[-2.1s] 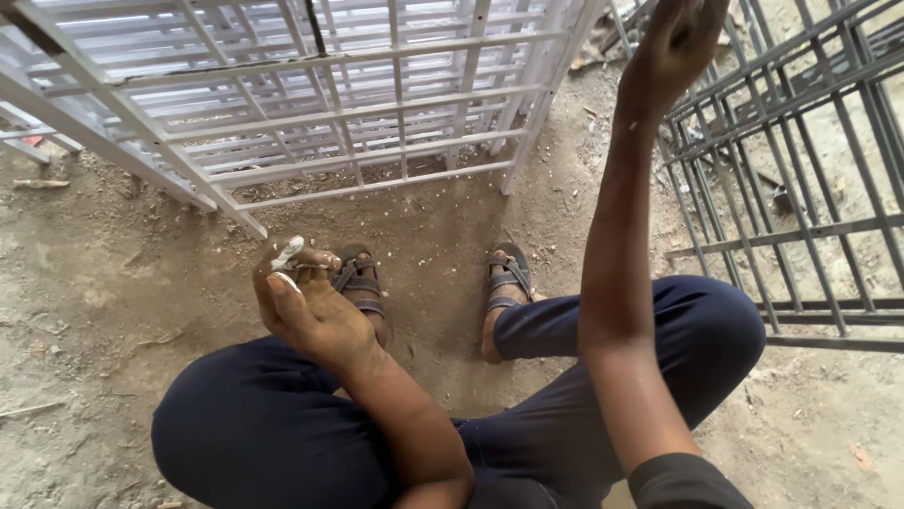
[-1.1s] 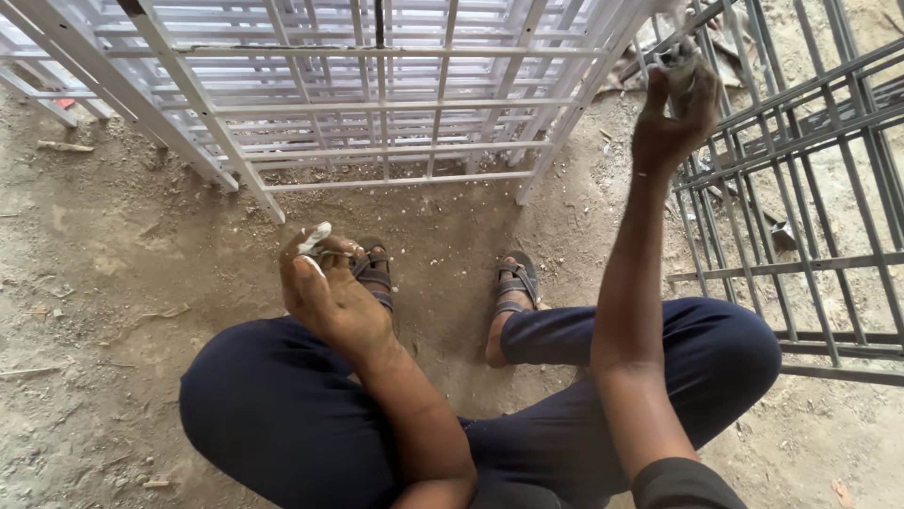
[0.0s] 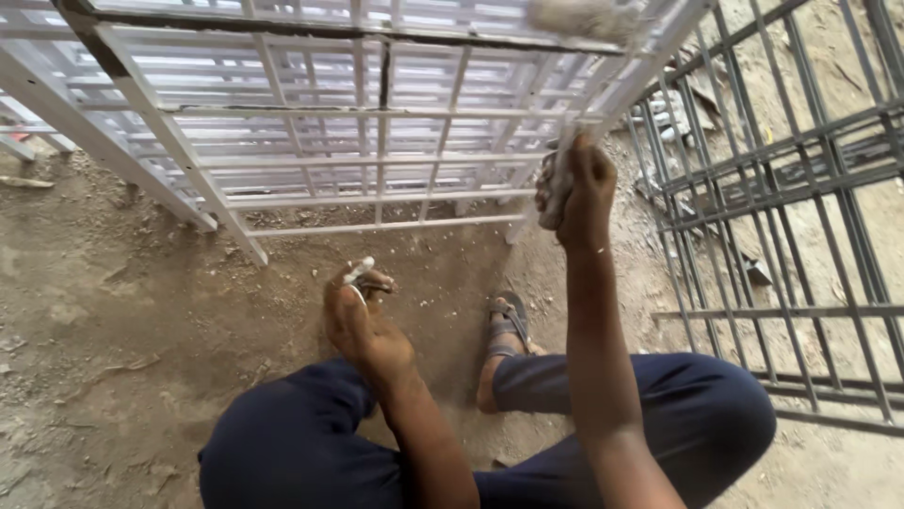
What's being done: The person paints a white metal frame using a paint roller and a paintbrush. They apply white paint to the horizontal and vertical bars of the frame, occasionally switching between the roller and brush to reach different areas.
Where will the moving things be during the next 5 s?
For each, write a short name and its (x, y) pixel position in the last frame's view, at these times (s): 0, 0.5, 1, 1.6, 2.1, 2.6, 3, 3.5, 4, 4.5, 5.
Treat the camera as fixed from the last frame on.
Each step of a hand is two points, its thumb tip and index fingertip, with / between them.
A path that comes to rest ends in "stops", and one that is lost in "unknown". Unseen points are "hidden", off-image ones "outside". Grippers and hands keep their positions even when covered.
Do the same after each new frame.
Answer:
small paint roller: (582, 107) (565, 138) (519, 113) (550, 131) (501, 82) (546, 83) (458, 64) (655, 87) (713, 127) (712, 126) (718, 120)
left hand: (344, 292)/(353, 262) (360, 270)/(369, 248) (359, 277)/(364, 251) (341, 279)/(349, 254) (349, 277)/(351, 252) (343, 283)/(353, 256) (380, 276)/(389, 250) (372, 276)/(377, 250) (356, 281)/(363, 254) (366, 281)/(367, 250) (342, 288)/(335, 258)
right hand: (581, 139)/(552, 153) (569, 161)/(537, 182) (514, 143)/(495, 166) (552, 155)/(538, 183) (528, 93)/(521, 136) (564, 113)/(577, 123) (493, 93)/(510, 104) (670, 119)/(697, 129) (715, 145)/(746, 167) (710, 146)/(737, 157) (736, 146)/(735, 136)

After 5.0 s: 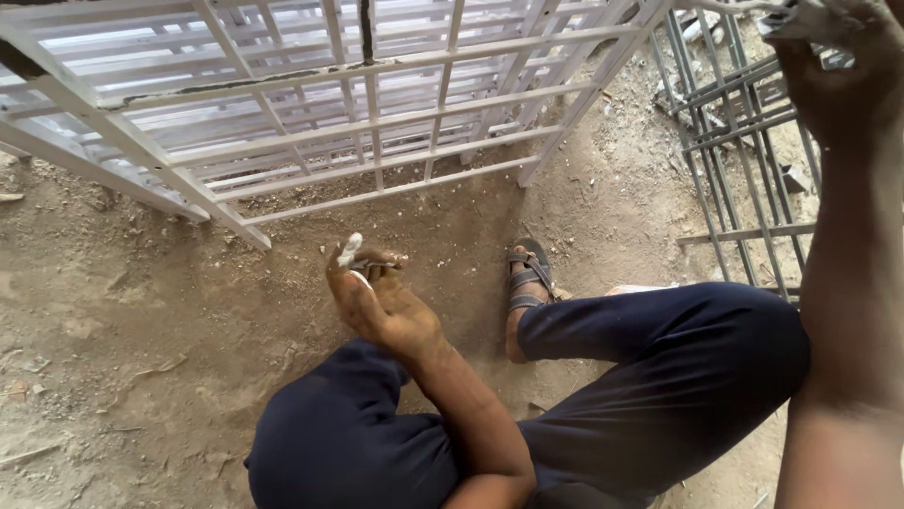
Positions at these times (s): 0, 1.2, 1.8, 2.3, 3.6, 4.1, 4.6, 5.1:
small paint roller: (774, 14) (446, 109) (438, 105) (435, 127) (484, 139) (390, 83) (447, 73) (411, 64)
left hand: (358, 278)/(344, 244) (319, 297)/(314, 264) (327, 289)/(325, 258) (330, 287)/(329, 257) (337, 272)/(335, 247) (375, 250)/(387, 236) (346, 269)/(327, 249) (361, 252)/(337, 235)
right hand: (796, 46)/(795, 33) (441, 137)/(432, 146) (430, 149)/(419, 158) (423, 166)/(417, 181) (483, 167)/(472, 168) (431, 106)/(475, 127) (477, 59)/(497, 112) (449, 58)/(443, 19)

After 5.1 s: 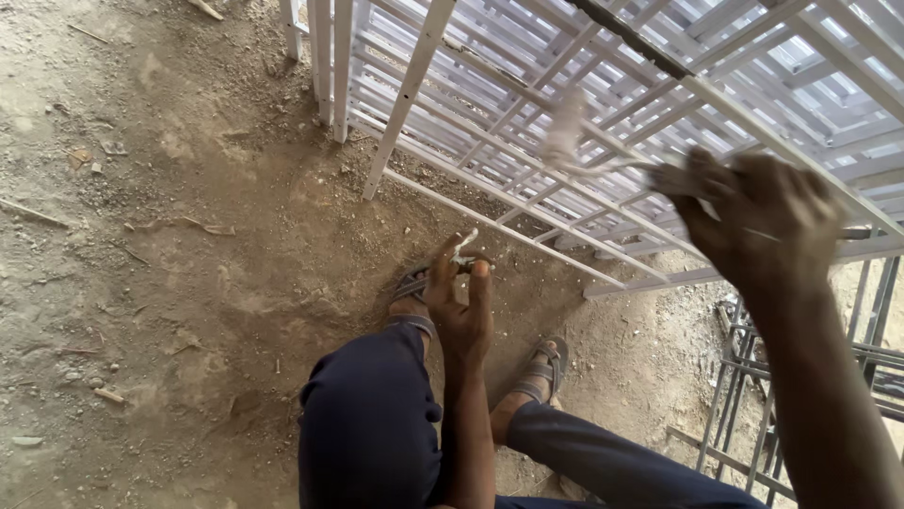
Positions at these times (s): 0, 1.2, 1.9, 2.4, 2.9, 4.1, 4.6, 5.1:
small paint roller: (636, 165) (495, 96) (442, 112) (439, 125) (454, 54) (446, 35) (563, 16) outside
left hand: (482, 265)/(465, 237) (460, 272)/(450, 250) (437, 289)/(438, 264) (424, 293)/(421, 267) (417, 301)/(416, 272) (471, 323)/(472, 295) outside/(482, 436) (552, 231)/(547, 166)
right hand: (669, 182)/(690, 156) (500, 142)/(506, 150) (428, 152)/(417, 152) (422, 155)/(410, 160) (459, 57)/(436, 79) outside (537, 59)/(522, 73) unknown

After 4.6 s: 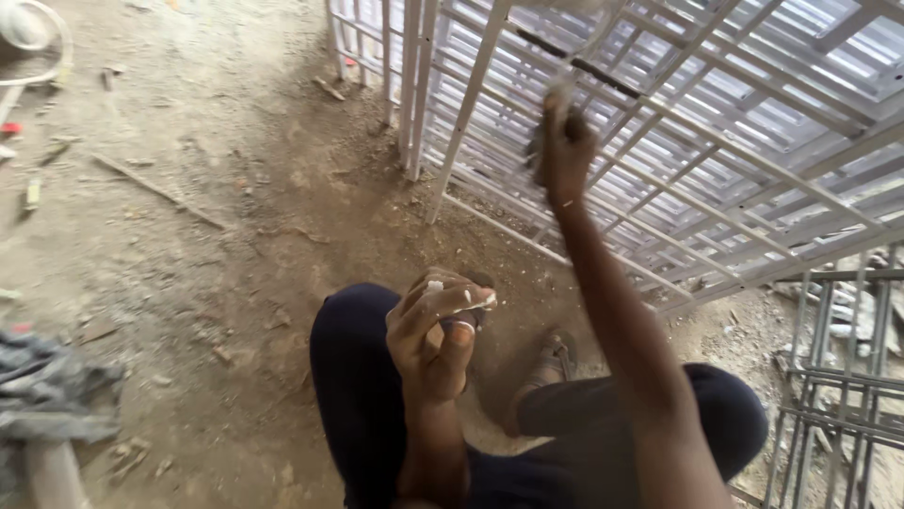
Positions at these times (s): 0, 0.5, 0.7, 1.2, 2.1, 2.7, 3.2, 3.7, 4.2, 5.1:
small paint roller: (568, 73) (554, 47) (548, 36) (542, 67) (549, 71) hidden hidden (515, 71) (554, 91) (655, 110)
left hand: (467, 328)/(477, 293) (531, 171)/(531, 138) (535, 176)/(539, 137) (536, 213)/(540, 179) (538, 226)/(541, 191) (502, 226)/(509, 190) (518, 240)/(524, 203) (522, 234)/(529, 198) (512, 240)/(516, 205) (543, 282)/(551, 239)

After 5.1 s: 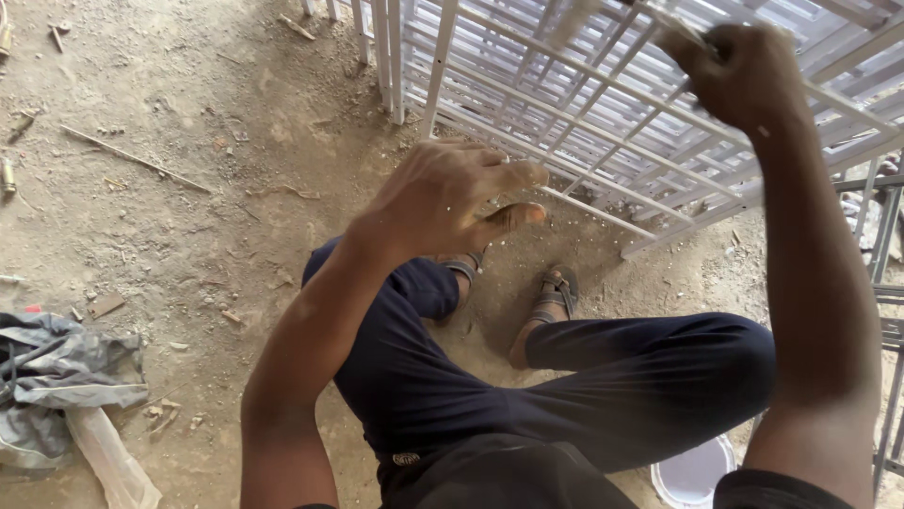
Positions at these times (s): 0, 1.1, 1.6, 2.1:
small paint roller: (653, 17) (601, 23) (648, 90) (640, 195)
right hand: (675, 45)/(699, 84) (605, 56)/(606, 91) (653, 131)/(653, 130) (683, 181)/(709, 147)

